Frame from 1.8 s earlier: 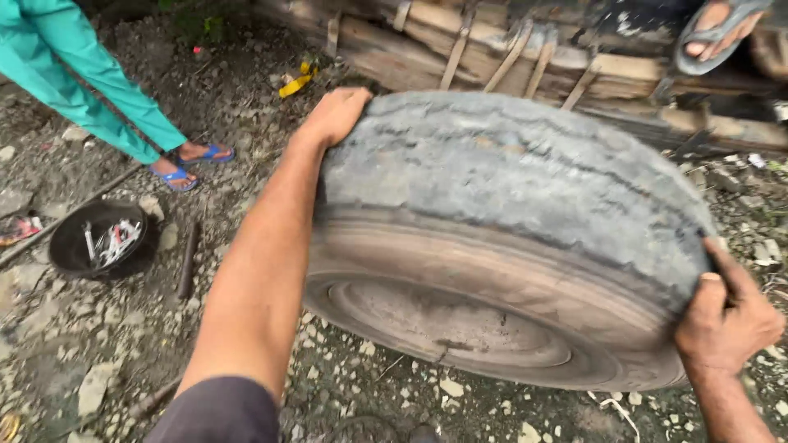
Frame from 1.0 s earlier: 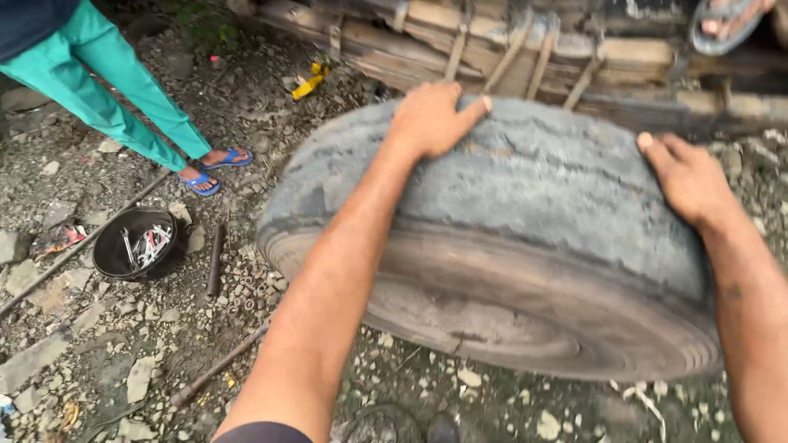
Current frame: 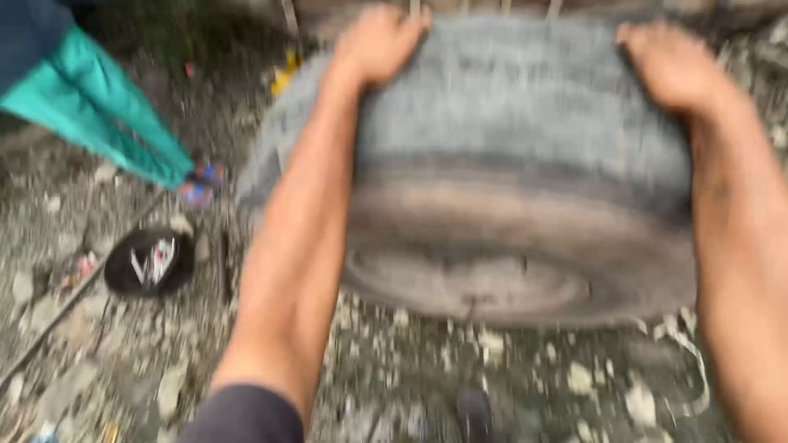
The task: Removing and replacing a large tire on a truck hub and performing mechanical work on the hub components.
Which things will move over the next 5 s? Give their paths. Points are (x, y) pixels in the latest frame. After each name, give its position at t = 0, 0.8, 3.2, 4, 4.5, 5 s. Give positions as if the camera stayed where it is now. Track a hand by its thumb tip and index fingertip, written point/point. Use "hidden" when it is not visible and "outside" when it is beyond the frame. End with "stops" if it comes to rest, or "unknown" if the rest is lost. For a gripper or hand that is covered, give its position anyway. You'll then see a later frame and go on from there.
large worn truck tire on steel rim: (480, 172) (472, 176) (403, 207) (381, 191) (357, 175) (367, 160)
right hand: (624, 34)/(632, 43) (615, 45)/(630, 56) (461, 122)/(477, 123) unknown

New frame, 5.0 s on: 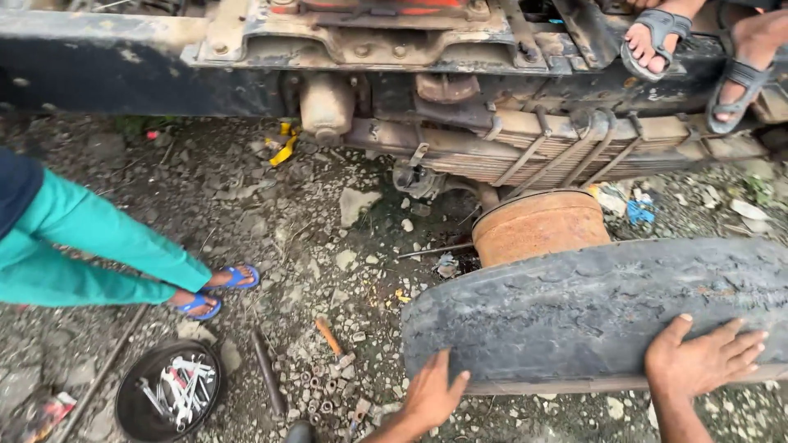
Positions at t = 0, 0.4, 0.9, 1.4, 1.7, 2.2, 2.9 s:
large worn truck tire on steel rim: (603, 317) (583, 326) (597, 332) (589, 329) stops
left hand: (464, 373)/(442, 347) (481, 291)/(461, 263) (478, 262)/(472, 250) stops
right hand: (680, 317)/(744, 323) (694, 328)/(715, 373) (686, 326)/(727, 373) (680, 333)/(701, 366) (685, 338)/(697, 369) (688, 337)/(702, 370) (687, 328)/(707, 364)

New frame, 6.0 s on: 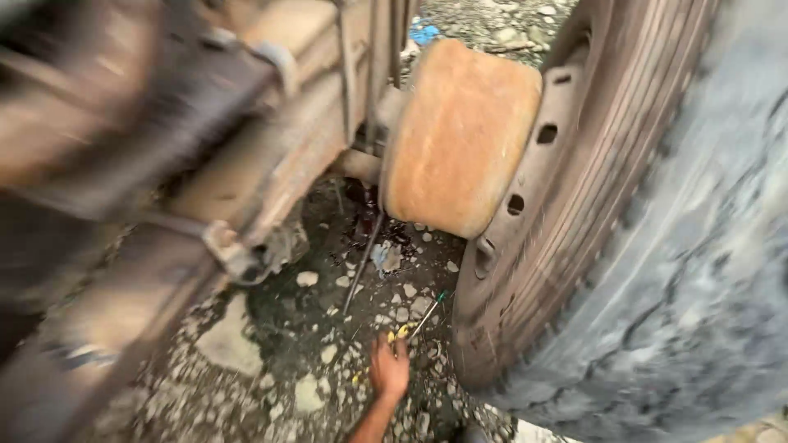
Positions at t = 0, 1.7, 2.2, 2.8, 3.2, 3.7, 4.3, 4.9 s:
hammer with orange handle: hidden hidden hidden (406, 344) (426, 399) (461, 381) hidden hidden
screwdriver with green handle: (428, 315) hidden hidden (409, 320) (421, 364) (417, 320) (454, 200) (511, 136)

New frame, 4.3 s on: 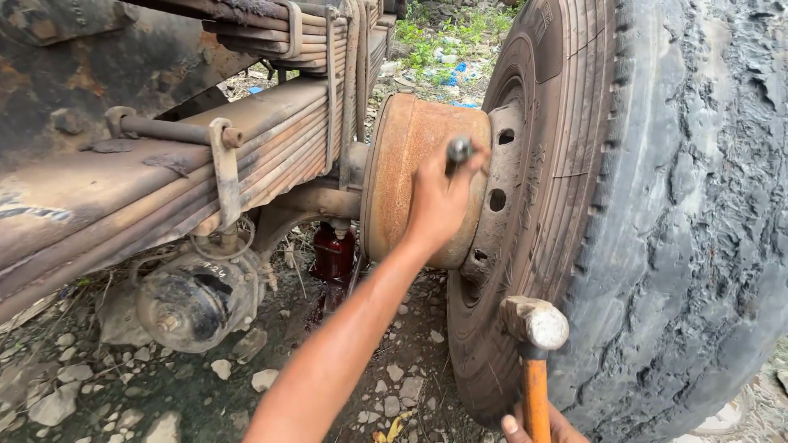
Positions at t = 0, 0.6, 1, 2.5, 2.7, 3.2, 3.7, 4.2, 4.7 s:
hammer with orange handle: hidden hidden (520, 355) (669, 57) (500, 152) (530, 99) (563, 96) (624, 90) (530, 36)
screwdriver with green handle: (457, 155) (490, 106) (498, 109) (501, 125) (487, 124) (494, 119) stops
left hand: (486, 159)/(486, 158) (517, 108)/(502, 100) (517, 116)/(508, 112) (508, 135)/(505, 112) (497, 132)/(496, 121) (495, 132)/(493, 116) (499, 128)/(496, 108) stops

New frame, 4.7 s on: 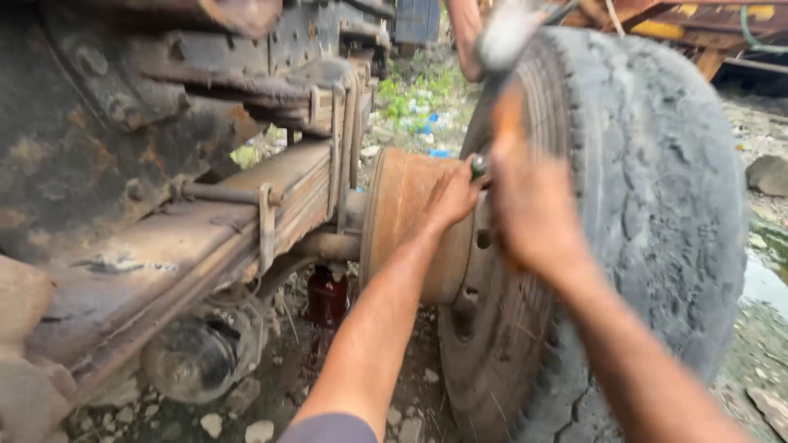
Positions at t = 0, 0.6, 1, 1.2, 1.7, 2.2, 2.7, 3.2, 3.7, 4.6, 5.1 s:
hammer with orange handle: (507, 117) (487, 172) (632, 87) (482, 181) (559, 151) (687, 125) (591, 100) (478, 193) (591, 126) (499, 179) (580, 128)
left hand: (484, 180)/(474, 157) (491, 175)/(484, 166) (491, 178)/(484, 162) (483, 186)/(483, 162) (491, 178)/(484, 166) (492, 178)/(486, 163) (488, 178)/(484, 163) (481, 189)/(480, 184) (486, 177)/(481, 172) stops
right hand: (503, 150)/(505, 179) (490, 183)/(493, 223) (507, 185)/(504, 216) (483, 188)/(486, 224) (522, 190)/(530, 203) (566, 145)/(553, 181) (574, 155)/(559, 168) (477, 194)/(469, 231) (544, 181)/(538, 183) (498, 183)/(487, 219) (524, 175)/(528, 190)

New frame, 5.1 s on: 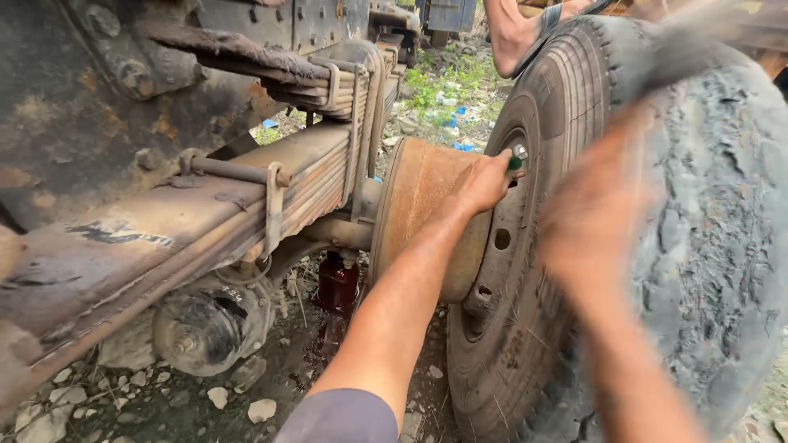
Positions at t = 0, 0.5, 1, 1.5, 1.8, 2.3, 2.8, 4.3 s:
hammer with orange handle: (630, 123) (700, 145) (620, 117) (508, 195) (611, 124) (660, 172) (595, 167) (570, 115)
screwdriver with green handle: (515, 160) (513, 164) (519, 164) (522, 166) (524, 168) (536, 168) (536, 170) (526, 163)
left hand: (505, 172)/(505, 162) (512, 174)/(509, 167) (516, 175)/(511, 170) (511, 177)/(506, 171) (484, 196)/(484, 192) (540, 177)/(538, 156) (538, 177)/(539, 164) (528, 176)/(535, 166)
right hand: (560, 173)/(562, 190) (748, 94)/(717, 116) (604, 142)/(580, 185) (511, 188)/(502, 213) (592, 150)/(572, 199) (661, 191)/(624, 220) (573, 188)/(555, 223) (566, 126)/(547, 167)

